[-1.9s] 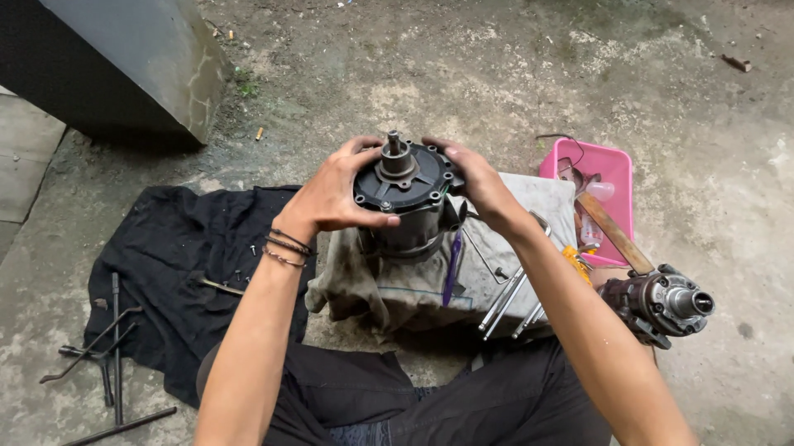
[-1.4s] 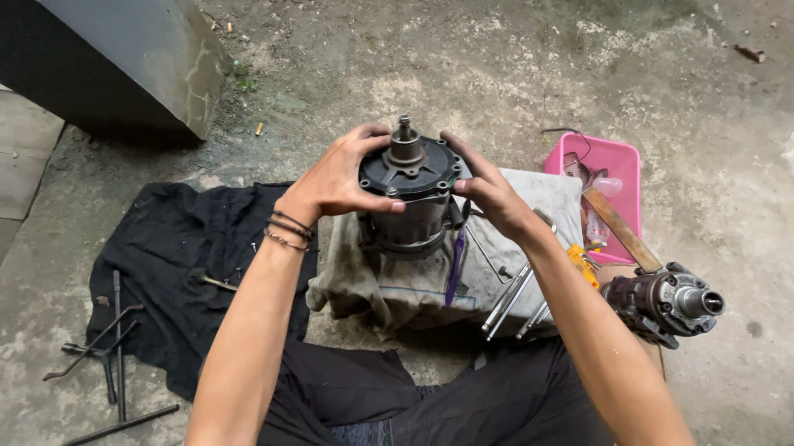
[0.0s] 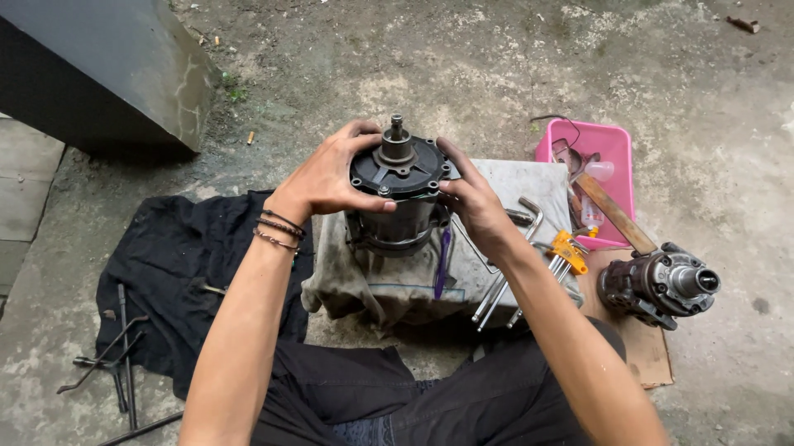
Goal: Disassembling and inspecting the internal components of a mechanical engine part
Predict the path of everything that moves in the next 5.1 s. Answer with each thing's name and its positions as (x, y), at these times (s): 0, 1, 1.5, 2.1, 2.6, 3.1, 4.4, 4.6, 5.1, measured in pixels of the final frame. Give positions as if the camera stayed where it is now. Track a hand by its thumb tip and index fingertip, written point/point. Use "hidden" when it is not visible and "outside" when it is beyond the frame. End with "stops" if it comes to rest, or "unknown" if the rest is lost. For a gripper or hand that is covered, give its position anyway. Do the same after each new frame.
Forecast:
small thin screwdriver: (471, 248) (471, 248) (474, 253) hidden hidden (489, 180) (477, 184) (477, 186) (483, 203)
left hand: (389, 212)/(387, 147) (377, 224)/(381, 154) (376, 230)/(382, 154) (374, 234)/(383, 156) (375, 234)/(383, 162) (374, 243)/(380, 167) (375, 238)/(383, 161) stops
right hand: (440, 186)/(437, 139) (494, 229)/(494, 221) (480, 258)/(491, 258) (482, 257)/(491, 256) (522, 234)/(517, 228) (502, 193)/(487, 183) (489, 195)/(469, 190) (488, 198)/(468, 194) (487, 216)/(471, 208)

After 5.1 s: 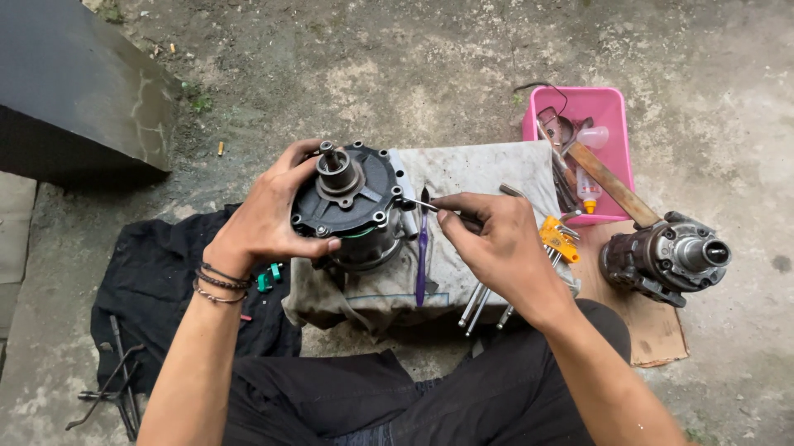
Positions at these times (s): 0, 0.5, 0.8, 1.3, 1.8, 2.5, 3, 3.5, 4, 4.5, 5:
small thin screwdriver: (437, 208) (428, 222) (428, 226) (417, 233) (411, 230) (392, 235) (391, 235) (424, 223) (422, 221) (425, 227) (441, 250)
left hand: (336, 252)/(339, 166) (341, 247)/(343, 162) (345, 243)/(346, 159) (348, 241)/(346, 160) (349, 239)/(344, 158) (351, 236)/(346, 156) (351, 237)/(346, 156) (340, 246)/(340, 165) (342, 247)/(341, 166) (348, 257)/(345, 166) (358, 272)/(355, 171)
right hand: (447, 219)/(430, 211) (440, 234)/(427, 225) (440, 236)/(425, 228) (428, 240)/(417, 238) (421, 236)/(414, 235) (403, 241)/(399, 240) (400, 245)/(397, 240) (438, 230)/(428, 227) (434, 227)/(423, 227) (439, 237)/(430, 235) (450, 260)/(440, 254)

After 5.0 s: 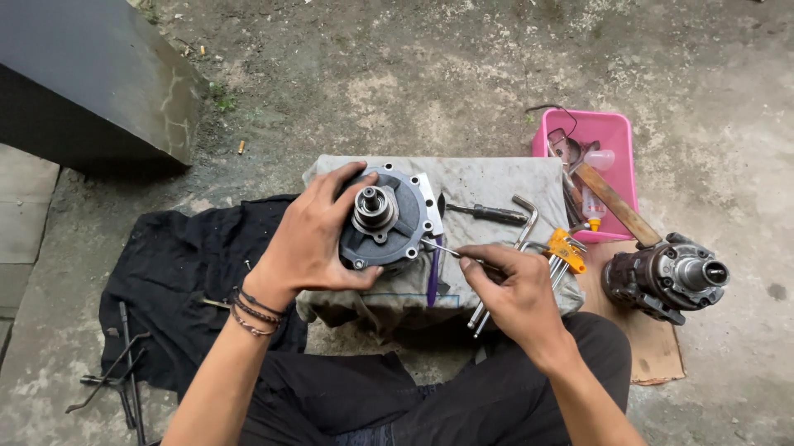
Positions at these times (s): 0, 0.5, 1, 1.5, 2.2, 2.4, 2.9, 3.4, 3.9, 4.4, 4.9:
metal compressor with black round cover: (382, 222) (381, 236) (383, 239) (382, 239) (381, 241) (380, 241) (379, 239) (379, 241) (382, 240) (375, 240) (382, 244)
small thin screwdriver: (458, 254) (460, 269) (459, 273) (458, 275) (461, 275) (476, 269) (486, 257) (464, 244) stops
left hand: (375, 272)/(380, 174) (382, 295)/(384, 187) (380, 290)/(374, 193) (382, 290)/(371, 190) (386, 291)/(366, 201) (384, 290)/(364, 204) (384, 291)/(361, 206) (388, 291)/(365, 212) (386, 291)/(364, 214) (345, 281)/(296, 174) (349, 259)/(330, 211)
right hand: (466, 265)/(456, 258) (467, 276)/(456, 268) (466, 284)/(458, 274) (466, 285)/(457, 279) (470, 285)/(460, 278) (483, 280)/(475, 267) (482, 261)/(485, 254) (471, 243)/(467, 231) (415, 242)/(424, 201) (413, 240)/(421, 187) (417, 241)/(423, 192)

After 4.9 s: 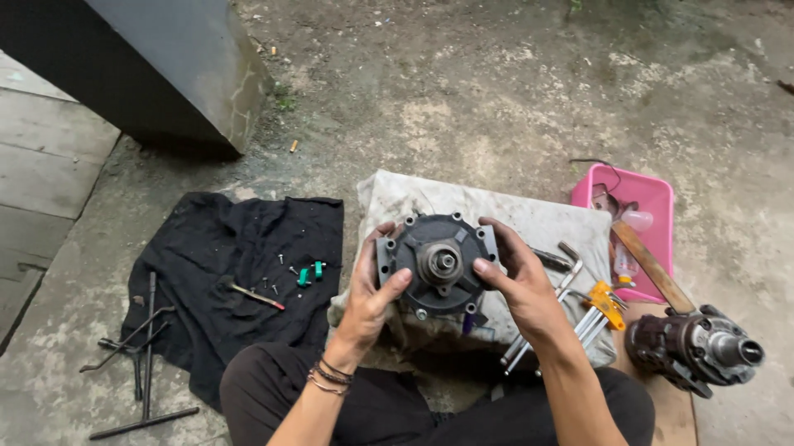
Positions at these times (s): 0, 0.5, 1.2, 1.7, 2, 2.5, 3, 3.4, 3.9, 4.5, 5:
metal compressor with black round cover: (438, 264) (459, 291) (468, 299) (464, 299) (459, 303) (455, 294) (456, 271) (452, 240) (460, 228) (458, 236) (450, 263)
left hand: (409, 273)/(391, 223) (446, 311)/(428, 254) (457, 326)/(450, 293) (438, 321)/(441, 286) (428, 301)/(421, 285) (423, 287)/(418, 252) (423, 264)/(419, 231) (415, 222)/(406, 195) (440, 192)/(422, 173) (422, 220)/(416, 196) (405, 260)/(405, 232)
right hand: (474, 266)/(482, 221) (507, 299)/(510, 243) (523, 312)/(525, 255) (510, 312)/(517, 255) (501, 313)/(509, 259) (496, 304)/(508, 255) (495, 269)/(505, 232) (492, 229)/(497, 198) (498, 202)/(494, 186) (499, 220)/(497, 193) (487, 258)/(493, 215)

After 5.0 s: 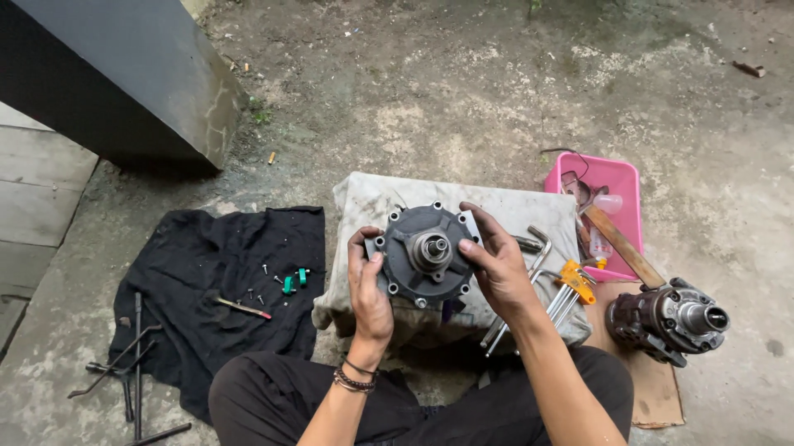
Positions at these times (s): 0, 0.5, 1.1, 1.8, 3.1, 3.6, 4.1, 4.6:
metal compressor with black round cover: (424, 254) (419, 264) (410, 233) (427, 258) (465, 282) (463, 293) (461, 291) (458, 255)
left hand: (379, 253)/(378, 228) (372, 265)/(372, 241) (365, 227)/(368, 210) (378, 255)/(381, 236) (461, 319)/(440, 266) (493, 347)/(455, 245) (516, 329)/(445, 258) (512, 291)/(425, 219)
right hand: (459, 246)/(463, 206) (451, 261)/(460, 217) (436, 218)/(440, 187) (456, 257)/(461, 210) (515, 277)/(503, 226) (514, 273)/(481, 224) (499, 254)/(472, 226) (475, 218)/(451, 198)

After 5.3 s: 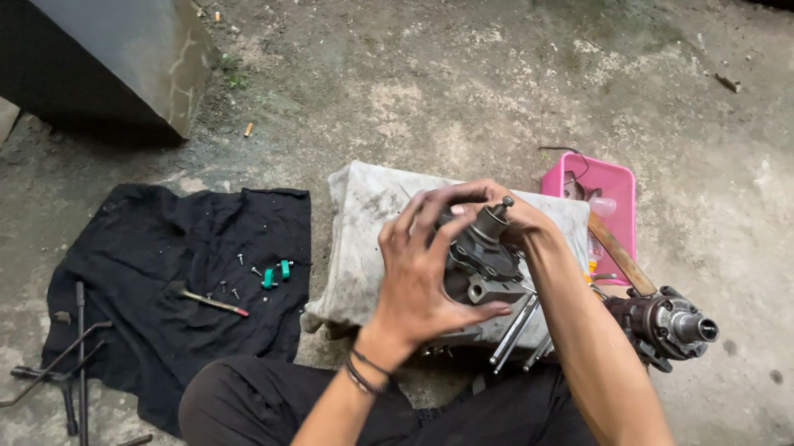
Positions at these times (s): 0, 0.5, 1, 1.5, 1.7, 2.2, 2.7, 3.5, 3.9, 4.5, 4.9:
metal compressor with black round cover: (469, 266) (461, 270) (471, 285) (471, 287) (472, 287) (473, 287) (474, 287) (467, 284) (466, 283) (462, 283) (460, 286)
small thin screwdriver: hidden hidden (519, 290) (570, 303) (511, 317) (501, 307) (494, 303) (483, 294) (481, 292) (539, 310) (535, 251)
left hand: (517, 311)/(477, 211) (498, 302)/(468, 244) (497, 312)/(464, 255) (493, 308)/(464, 256) (494, 310)/(464, 255) (493, 309)/(465, 255) (489, 310)/(466, 256) (479, 310)/(460, 257) (479, 309)/(459, 255) (490, 311)/(452, 257) (480, 318)/(446, 265)
right hand: (462, 217)/(436, 203) (462, 204)/(443, 197) (520, 296)/(520, 281) (572, 320)/(573, 304) (527, 340)/(524, 317) (511, 332)/(506, 305) (505, 338)/(500, 300) (494, 334)/(492, 301) (497, 333)/(492, 292) (554, 342)/(546, 318) (534, 262)/(523, 256)

